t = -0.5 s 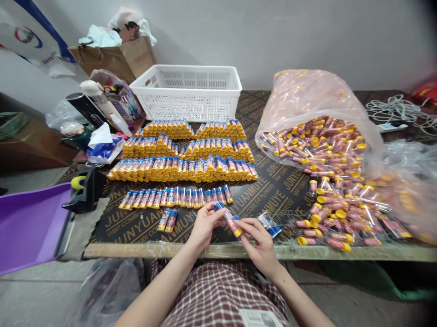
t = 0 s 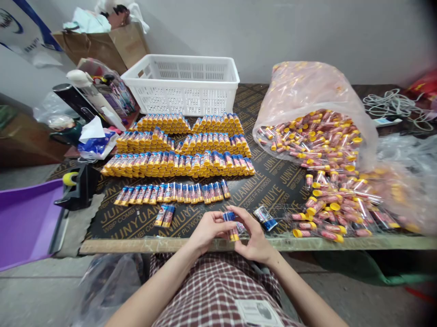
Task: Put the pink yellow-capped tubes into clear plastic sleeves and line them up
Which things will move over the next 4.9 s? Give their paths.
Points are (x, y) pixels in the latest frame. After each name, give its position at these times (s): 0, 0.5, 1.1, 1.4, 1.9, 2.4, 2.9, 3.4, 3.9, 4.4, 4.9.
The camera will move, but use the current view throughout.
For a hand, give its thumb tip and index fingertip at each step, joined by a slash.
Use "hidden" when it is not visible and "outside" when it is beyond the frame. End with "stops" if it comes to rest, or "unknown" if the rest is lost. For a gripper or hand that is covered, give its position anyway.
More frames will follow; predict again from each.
pink tube with yellow cap: (231, 228) (210, 208) (182, 218) stops
clear sleeve with blue print: (231, 224) (210, 205) (183, 216) stops
pink tube with yellow cap: (300, 216) (300, 216) (293, 209) (265, 203) (238, 208) (228, 218) (232, 226) (234, 223) (198, 209) (194, 217) (194, 217)
clear sleeve with blue print: hidden hidden (237, 217) (236, 216) (220, 204) (223, 210) (231, 222) (233, 220) (198, 207) (195, 216) (195, 216)
pink tube with yellow cap: hidden hidden hidden hidden hidden hidden hidden hidden hidden (298, 211) (261, 207)
left hand: (292, 224)/(291, 219) (262, 215)/(254, 212) (288, 216)/(283, 213) (288, 215)/(283, 216) (271, 195)/(269, 198) (271, 195)/(271, 198) (292, 219)/(291, 221) (292, 221)/(290, 223) (255, 211)/(245, 207) (287, 216)/(284, 217) (285, 209)/(279, 208)
right hand: (294, 238)/(286, 207) (305, 221)/(306, 193) (348, 208)/(347, 209) (322, 207)/(321, 201) (304, 220)/(300, 206) (297, 225)/(288, 213) (295, 233)/(291, 203) (292, 238)/(288, 205) (353, 216)/(346, 209) (354, 212)/(353, 214) (316, 208)/(318, 205)

